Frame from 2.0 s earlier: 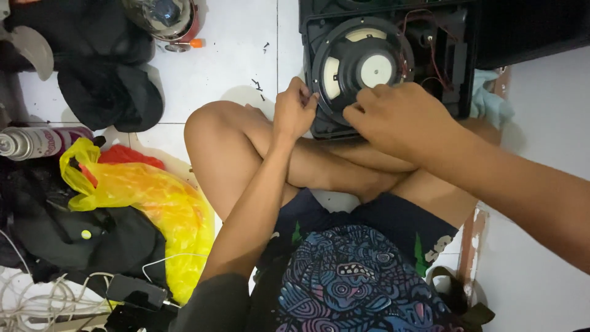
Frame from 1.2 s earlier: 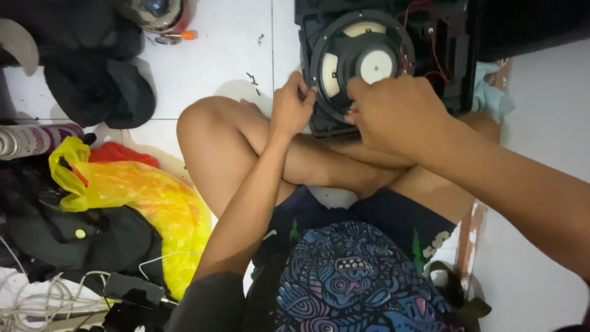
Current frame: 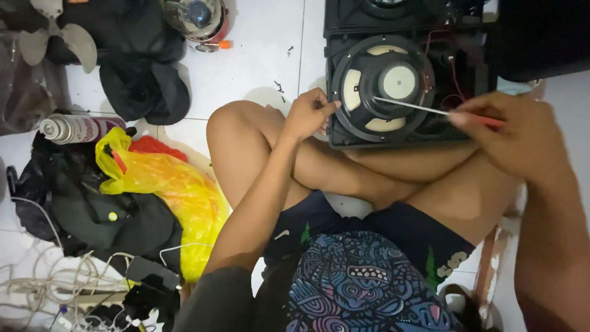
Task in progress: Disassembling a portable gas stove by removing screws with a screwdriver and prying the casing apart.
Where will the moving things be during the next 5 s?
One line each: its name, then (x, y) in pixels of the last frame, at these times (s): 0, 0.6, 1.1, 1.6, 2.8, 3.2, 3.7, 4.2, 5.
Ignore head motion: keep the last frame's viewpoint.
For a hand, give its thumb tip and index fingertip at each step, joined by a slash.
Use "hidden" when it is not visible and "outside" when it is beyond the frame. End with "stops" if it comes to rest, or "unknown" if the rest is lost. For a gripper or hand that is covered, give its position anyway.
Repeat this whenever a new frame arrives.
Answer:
black speaker casing with driver and red wires: (408, 89) (412, 88) (412, 88) (412, 88) (412, 88) (412, 88) (412, 88) (412, 88) (391, 102)
red-handled screwdriver: (449, 114) (481, 142) (469, 141) (555, 170) (524, 172) (515, 158) (472, 152) (525, 110) (492, 67)
small black screw: (290, 49) (290, 49) hidden hidden (406, 145) (412, 148) (404, 137) (444, 83) (440, 50)
left hand: (337, 104)/(326, 111) (275, 59)/(276, 53) (282, 64)/(283, 62) (306, 56)/(308, 48) (392, 148)/(397, 142) (395, 151)/(402, 143) (388, 141)/(391, 132) (388, 69)/(398, 55) (386, 64)/(388, 55)
right hand: (457, 121)/(467, 111) (492, 149)/(498, 142) (470, 149)/(487, 136) (569, 189)/(568, 182) (575, 184)/(554, 165) (566, 157)/(536, 149) (508, 154)/(488, 145) (560, 111)/(562, 111) (501, 65)/(514, 63)

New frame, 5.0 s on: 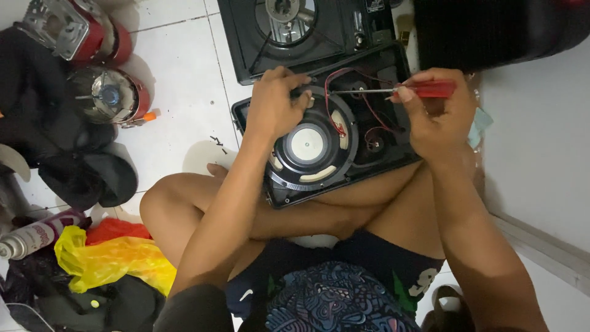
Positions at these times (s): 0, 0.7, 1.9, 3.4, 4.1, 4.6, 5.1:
black speaker casing with driver and red wires: (328, 125) (328, 127) (331, 131) (335, 133) (335, 130) (334, 137) (341, 132)
red-handled screwdriver: (395, 90) (376, 108) (363, 72) hidden hidden hidden hidden
left hand: (307, 94)/(308, 84) (307, 93)/(309, 84) (317, 91)/(326, 70) (340, 81)/(346, 51) (336, 78)/(331, 71) (332, 89)/(333, 78) (335, 80)/(337, 69)
right hand: (402, 87)/(415, 81) (377, 115)/(385, 104) (343, 62)/(378, 79) (351, 66)/(357, 44) (322, 43)/(365, 45) (320, 63)/(348, 63) (331, 38)/(364, 40)

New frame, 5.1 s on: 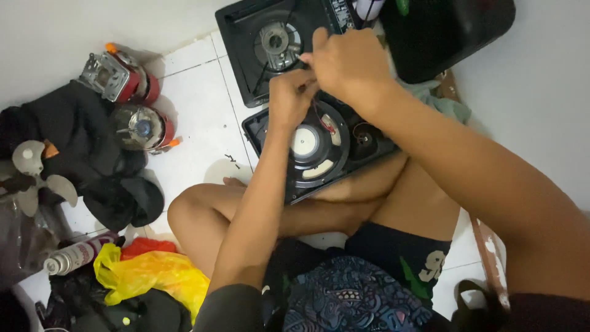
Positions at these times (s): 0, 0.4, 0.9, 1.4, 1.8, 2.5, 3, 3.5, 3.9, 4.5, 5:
black speaker casing with driver and red wires: (324, 131) (322, 132) (321, 134) (324, 132) (320, 129) (311, 128) (308, 129) (305, 130) (302, 132) (297, 134) (293, 137)
left hand: (315, 91)/(315, 82) (319, 94)/(321, 84) (306, 100)/(305, 83) (260, 126)/(248, 116) (256, 137)/(247, 121) stops
right hand: (303, 55)/(329, 53) (326, 78)/(330, 63) (327, 90)/(328, 80) (314, 86)/(322, 82) (331, 74)/(336, 64) (336, 76)/(332, 67) (351, 84)/(350, 66) (339, 80)/(347, 69) (337, 83)/(343, 81) (348, 82)/(355, 67) (362, 81)/(375, 72)

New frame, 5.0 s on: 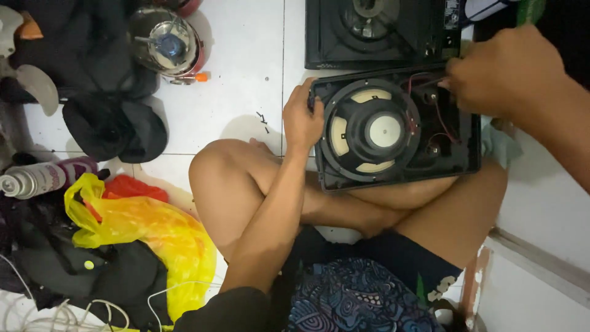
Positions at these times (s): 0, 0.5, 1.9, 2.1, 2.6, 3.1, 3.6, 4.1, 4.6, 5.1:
black speaker casing with driver and red wires: (396, 126) (410, 136) (410, 136) (410, 136) (410, 136) (410, 136) (399, 123) stops
red-handled screwdriver: (433, 82) (454, 98) (416, 209) (421, 212) (427, 207) (428, 133) (410, 86) (398, 85) (370, 91) (358, 86)
small black screw: hidden hidden (347, 175) (351, 175) (348, 175) (344, 118) (335, 99) hidden hidden hidden
left hand: (316, 103)/(315, 79) (288, 87)/(291, 80) (343, 169)/(349, 167) (349, 169)/(354, 169) (343, 172)/(348, 169) (311, 108)/(316, 98) (329, 109)/(331, 98) (328, 107)/(332, 99) (330, 107)/(332, 100) (343, 102)/(339, 96)
right hand: (464, 87)/(481, 82) (474, 96)/(498, 96) (419, 219)/(426, 206) (425, 221)/(429, 209) (437, 222)/(447, 209) (446, 139)/(473, 129) (426, 80)/(454, 65) (406, 72)/(423, 67) (369, 91)/(393, 79) (353, 43)/(398, 79)

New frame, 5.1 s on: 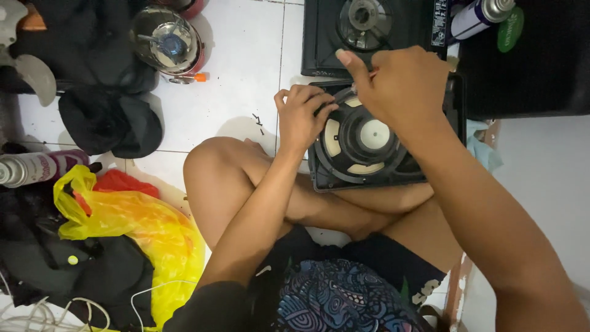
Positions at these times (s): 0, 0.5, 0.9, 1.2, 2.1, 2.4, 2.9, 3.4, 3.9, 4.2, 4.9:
red-handled screwdriver: (350, 92) (343, 96) (337, 100) hidden hidden hidden hidden (338, 100) hidden hidden hidden
left hand: (336, 108)/(333, 102) (325, 108)/(329, 100) (319, 109)/(326, 102) (330, 106)/(326, 102) (324, 105)/(324, 101) (324, 105)/(325, 100) (322, 105)/(324, 100) (321, 104)/(324, 99) (314, 111)/(319, 105) (310, 110)/(318, 101) (312, 110)/(315, 95)
right hand: (347, 52)/(387, 87) (350, 74)/(357, 68) (349, 82)/(369, 71) (352, 89)/(351, 72) (346, 85)/(347, 75) (335, 71)/(374, 81) (339, 84)/(357, 63) (350, 88)/(355, 76) (349, 91)/(358, 76) (344, 89)/(372, 81) (356, 94)/(360, 88)

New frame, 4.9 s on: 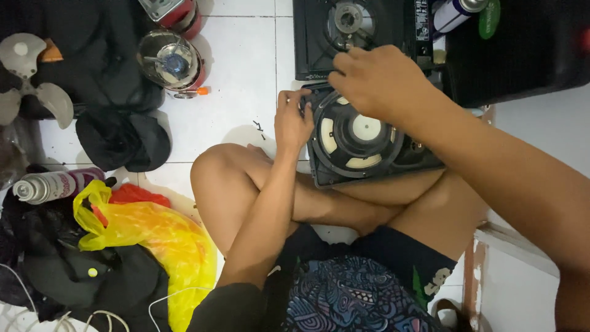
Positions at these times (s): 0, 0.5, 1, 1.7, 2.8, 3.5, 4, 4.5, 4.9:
right hand: (346, 86)/(348, 80) (346, 82)/(351, 69) (349, 88)/(361, 54) (354, 93)/(355, 66) (348, 100)/(346, 84) (354, 100)/(348, 91) (341, 98)/(338, 91) (344, 98)/(341, 83) (339, 96)/(359, 82)

